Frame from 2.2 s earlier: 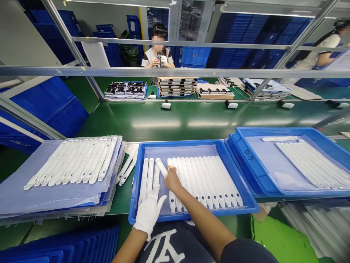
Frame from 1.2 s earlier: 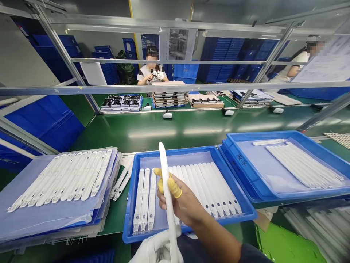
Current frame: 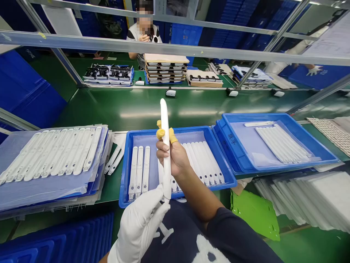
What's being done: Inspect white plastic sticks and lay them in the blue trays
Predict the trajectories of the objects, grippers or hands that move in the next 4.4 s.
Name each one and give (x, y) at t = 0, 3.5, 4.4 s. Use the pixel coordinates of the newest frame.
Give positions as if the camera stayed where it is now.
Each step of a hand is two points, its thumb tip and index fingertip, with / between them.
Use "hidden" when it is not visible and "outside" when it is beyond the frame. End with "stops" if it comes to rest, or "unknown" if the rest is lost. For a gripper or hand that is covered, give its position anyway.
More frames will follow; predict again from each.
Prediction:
white plastic stick: (166, 150) (156, 166) (156, 166)
white plastic stick: hidden (170, 166) (163, 159)
right hand: (167, 125)/(157, 122) (170, 147)/(156, 140) (162, 133)/(156, 130)

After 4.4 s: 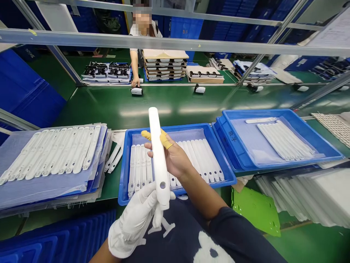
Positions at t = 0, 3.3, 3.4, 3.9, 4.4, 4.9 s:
white plastic stick: hidden (169, 171) (164, 174) (157, 183) (162, 169) (160, 151)
left hand: (160, 186)/(170, 191) (163, 185)/(164, 173) (146, 165)/(136, 147) (138, 151)/(140, 136) (159, 197)/(160, 180) (160, 193)/(160, 174)
right hand: (158, 131)/(152, 128) (171, 144)/(150, 155) (165, 152)/(150, 169) (157, 166)/(144, 174) (156, 143)/(149, 140) (153, 120)/(154, 119)

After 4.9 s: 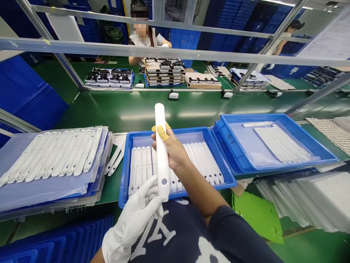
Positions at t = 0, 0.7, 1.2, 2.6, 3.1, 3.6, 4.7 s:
white plastic stick: (162, 152) (157, 163) (161, 164) hidden hidden hidden hidden
white plastic stick: hidden hidden hidden (163, 171) (167, 169) (163, 153) (161, 159)
left hand: (162, 193)/(161, 175) (163, 187)/(166, 185) (164, 179)/(160, 169) (169, 194)/(174, 189) (173, 217)/(179, 194) (172, 193)/(173, 187) (171, 202)/(172, 197)
right hand: (156, 123)/(157, 122) (149, 164)/(150, 147) (160, 145)/(155, 143) (170, 153)/(154, 158) (170, 145)/(156, 138) (159, 128)/(157, 122) (163, 131)/(159, 125)

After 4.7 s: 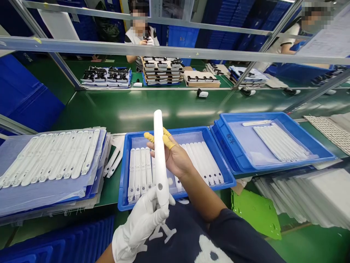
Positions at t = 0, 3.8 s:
white plastic stick: (160, 159) (260, 123)
left hand: (170, 205)/(171, 200) (119, 156)/(119, 150)
right hand: (161, 133)/(157, 126) (167, 167)/(168, 163)

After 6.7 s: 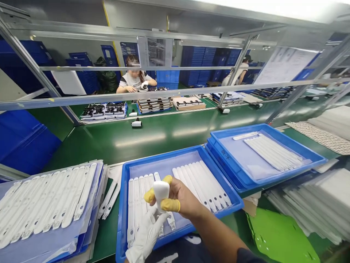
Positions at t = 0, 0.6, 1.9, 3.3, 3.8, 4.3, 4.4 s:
white plastic stick: (162, 196) (169, 198) (166, 195) stops
white plastic stick: (179, 180) (179, 180) (179, 180) (181, 185) (173, 197) (174, 192) (173, 190)
white plastic stick: (260, 154) (260, 154) (258, 152) (171, 191) stops
left hand: (168, 210)/(168, 198) (174, 215)/(177, 206) (167, 217)/(173, 206) (184, 216)/(183, 209) unknown
right hand: (163, 207)/(162, 194) (163, 190)/(164, 187) (255, 150)/(254, 151) (181, 186)/(176, 178) (177, 183)/(157, 192) (176, 180)/(162, 177) (173, 176)/(162, 172)

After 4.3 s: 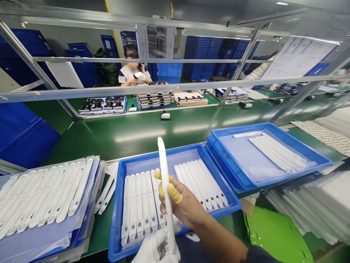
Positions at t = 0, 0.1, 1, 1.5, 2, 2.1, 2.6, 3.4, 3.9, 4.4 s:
white plastic stick: (166, 194) (165, 192) (162, 187) (168, 204) (169, 188) (177, 190) (174, 195) (173, 190) hidden hidden
white plastic stick: (181, 178) (181, 178) (181, 178) (181, 178) (181, 178) (181, 178) (181, 178) (181, 182) (173, 201) (195, 211)
left hand: (179, 257)/(178, 249) (177, 257)/(177, 244) (171, 241)/(181, 248) unknown
right hand: (167, 182)/(154, 177) (165, 178)/(154, 173) (162, 166)/(160, 156) (175, 208)/(165, 197) (163, 174)/(163, 172) (166, 172)/(167, 170) (176, 184)/(178, 178) (180, 172)/(179, 167) (178, 184)/(159, 194) (177, 189)/(163, 181)

